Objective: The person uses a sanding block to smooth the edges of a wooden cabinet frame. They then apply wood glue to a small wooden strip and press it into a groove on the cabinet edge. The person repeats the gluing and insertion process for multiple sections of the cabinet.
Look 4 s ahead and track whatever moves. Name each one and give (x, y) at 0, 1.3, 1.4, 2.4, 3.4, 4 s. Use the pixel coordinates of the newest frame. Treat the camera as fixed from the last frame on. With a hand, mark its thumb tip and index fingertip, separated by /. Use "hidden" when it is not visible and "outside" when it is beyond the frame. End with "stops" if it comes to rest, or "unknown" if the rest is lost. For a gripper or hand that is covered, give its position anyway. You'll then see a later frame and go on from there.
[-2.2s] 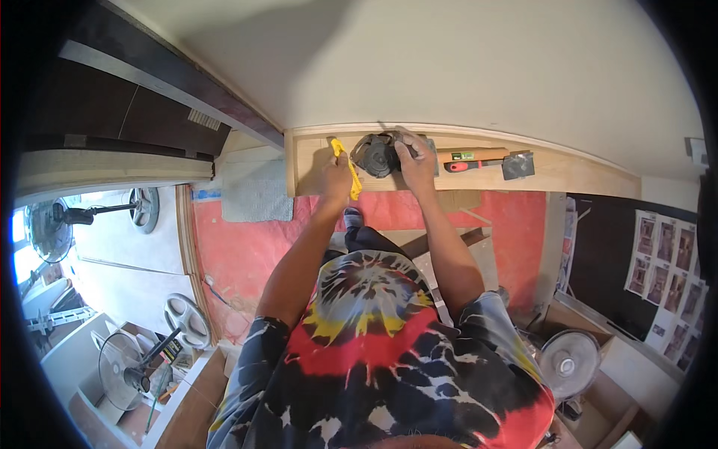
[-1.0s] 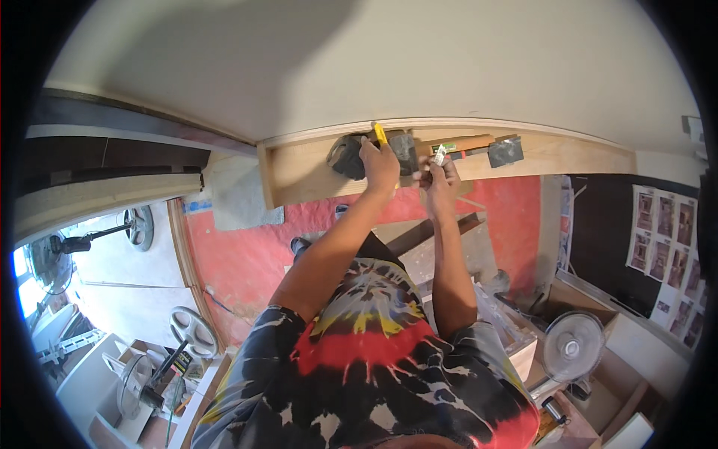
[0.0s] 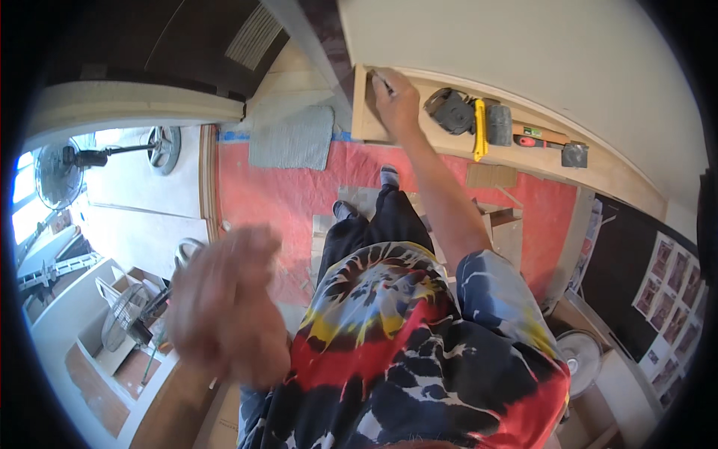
loose metal knife blade: (383, 81) (367, 91) (375, 88) (363, 122) (366, 116) (369, 86)
left hand: (234, 324)/(236, 258) (291, 280)/(287, 274) (289, 282)/(285, 276) (290, 277)/(287, 274) (294, 275)/(290, 271) (295, 265)/(290, 261)
right hand: (376, 78)/(377, 73) (361, 100)/(362, 96) (362, 90)/(364, 86) (362, 122)/(362, 119) (363, 111)/(362, 109) (364, 88)/(362, 84)

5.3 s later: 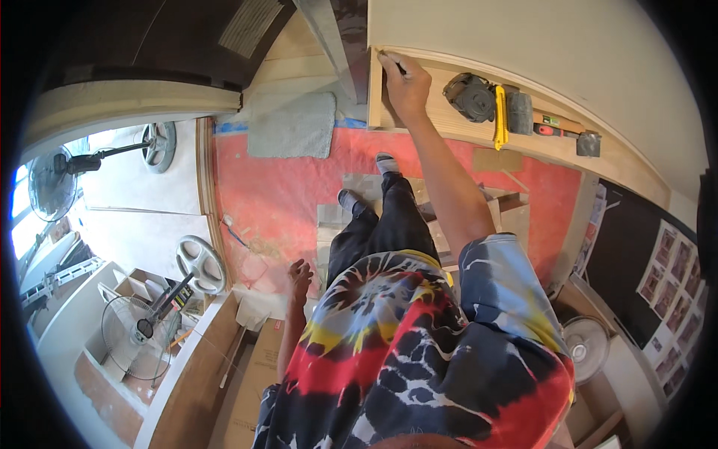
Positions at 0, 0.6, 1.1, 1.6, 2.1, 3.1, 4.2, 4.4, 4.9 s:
loose metal knife blade: (395, 65) (399, 123) (379, 78) hidden hidden hidden (428, 91) (382, 53) (387, 53)
left hand: (308, 264)/(304, 261) (312, 266)/(307, 262) (298, 246)/(293, 240) (308, 221)/(302, 213) (320, 133)/(310, 122) (359, 61)/(341, 64) (390, 147)/(383, 135) (380, 208)/(379, 198) (302, 264)/(301, 262)
right hand: (385, 60)/(389, 57) (390, 114)/(390, 110) (377, 82)/(374, 75) (370, 69)/(369, 64) (379, 182)/(376, 177) (435, 183)/(433, 181) (418, 91)/(414, 83) (383, 63)/(380, 57) (390, 65)/(386, 61)

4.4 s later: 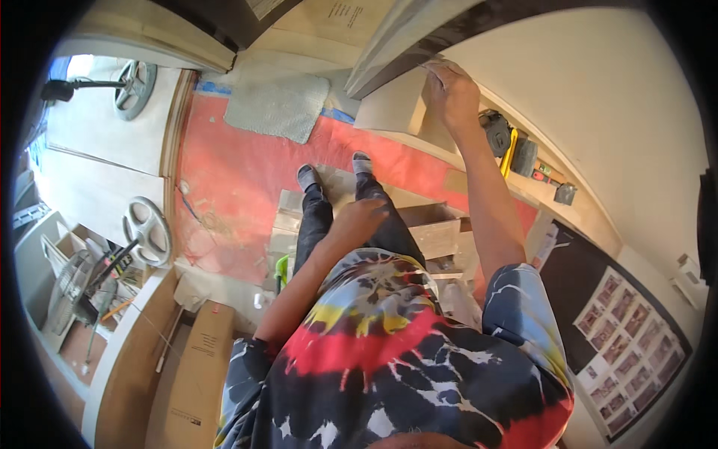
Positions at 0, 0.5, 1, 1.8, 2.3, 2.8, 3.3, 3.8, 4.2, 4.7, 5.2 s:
loose metal knife blade: (435, 65) (438, 67) (440, 64) (437, 65) (419, 126) (439, 66) (435, 90) (426, 112) (441, 67) (415, 138) (440, 67)
left hand: (378, 211)/(375, 200) (263, 252)/(260, 249) (269, 235)/(269, 233) (275, 240)/(275, 238) (278, 240)/(278, 238) (277, 235)/(276, 233) (281, 232)/(281, 229) (284, 237)/(283, 235) (281, 232)/(280, 230) (285, 228)/(285, 226) (295, 209)/(295, 207)
right hand: (433, 75)/(431, 68) (436, 79)/(432, 73) (437, 70)/(435, 66) (432, 67)/(431, 63) (420, 123)/(419, 122) (436, 68)/(435, 64) (434, 97)/(431, 92) (428, 116)/(423, 112) (443, 73)/(437, 67) (422, 139)/(415, 136) (438, 69)/(434, 63)

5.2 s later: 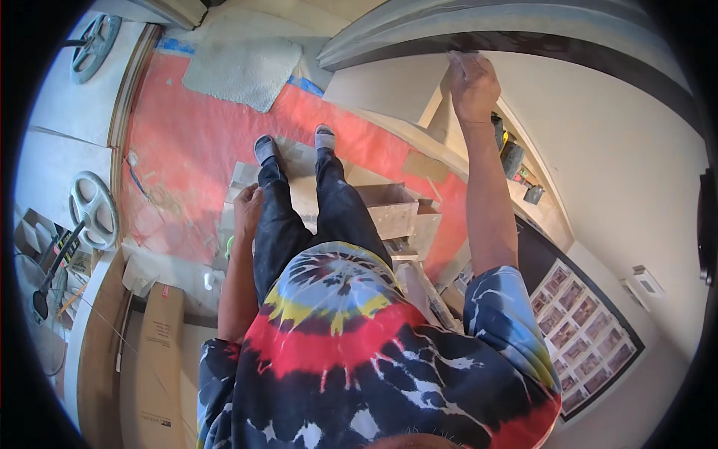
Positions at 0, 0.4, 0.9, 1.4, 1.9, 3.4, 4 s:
loose metal knife blade: (457, 59) (416, 182) (444, 191) (459, 131) (451, 103) (462, 102) (462, 102)
left hand: (260, 187)/(259, 183) (325, 129)/(321, 117) (430, 59)/(421, 42) (399, 117)/(389, 114) (420, 92)/(404, 84) (317, 200)/(305, 185) (319, 188)/(308, 173)
right hand: (454, 61)/(452, 55) (412, 176)/(413, 172) (441, 186)/(437, 186) (454, 127)/(448, 122) (443, 103)/(439, 102) (410, 91)/(431, 76) (424, 85)/(434, 75)

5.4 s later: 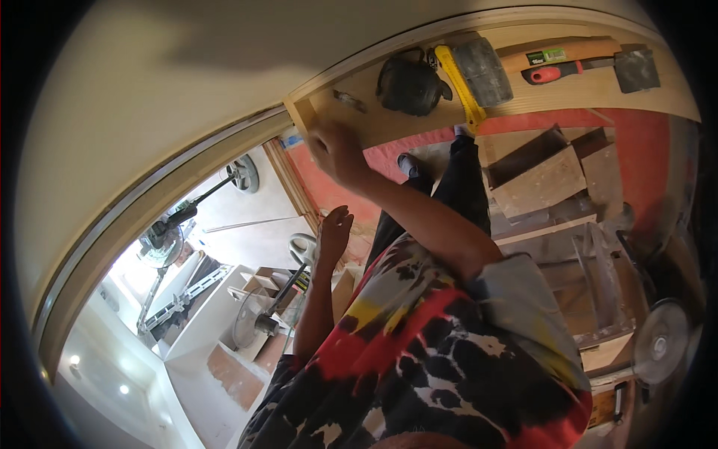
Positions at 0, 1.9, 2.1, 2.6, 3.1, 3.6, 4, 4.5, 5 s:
gray sanding block: (636, 70) (636, 70) (636, 70) (633, 62) (671, 123) (384, 179) (286, 215) (292, 197) (301, 141)
left hand: (350, 215)/(346, 208) (327, 158)/(320, 148) (325, 169)/(317, 159) (326, 163)/(327, 148) (294, 128)/(304, 110) (318, 157)/(322, 148) (293, 185)/(303, 179) (288, 196)/(293, 186) (280, 118)/(297, 109)
right hand: (315, 143)/(319, 146) (442, 126)/(438, 118) (484, 110)/(483, 101) (615, 71)/(631, 50) (671, 159)/(676, 143) (400, 190)/(404, 167) (298, 248)/(302, 211) (291, 216)/(288, 186) (309, 159)/(317, 125)

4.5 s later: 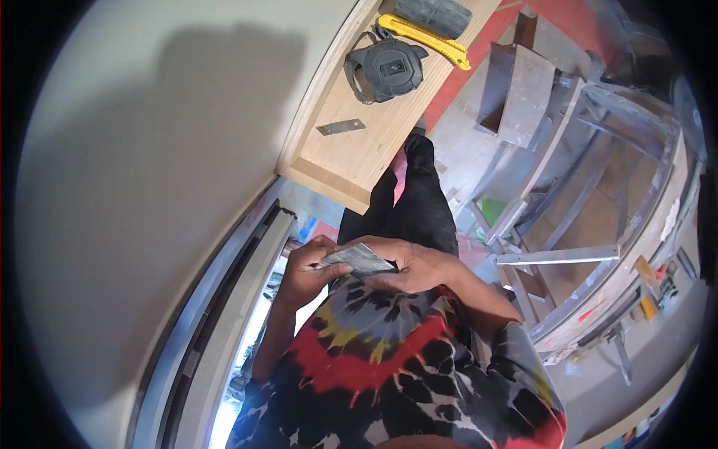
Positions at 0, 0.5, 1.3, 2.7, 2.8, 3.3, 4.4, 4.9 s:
gray sanding block: (357, 260) (321, 194) (296, 196) (287, 193) (286, 191) (288, 188) (339, 147) (312, 163)
left hand: (350, 266)/(346, 253) (286, 195)/(294, 179) (267, 195)/(295, 176) (267, 195)/(292, 173) (268, 194)/(293, 172) (268, 196)/(295, 178) (292, 195)/(292, 165) (306, 193)/(299, 190)
right hand: (368, 281)/(344, 253) (344, 213)/(329, 171) (323, 208)/(308, 166) (305, 207)/(303, 162) (306, 204)/(305, 160) (309, 199)/(305, 158) (350, 157)/(358, 160) (331, 174)/(318, 158)

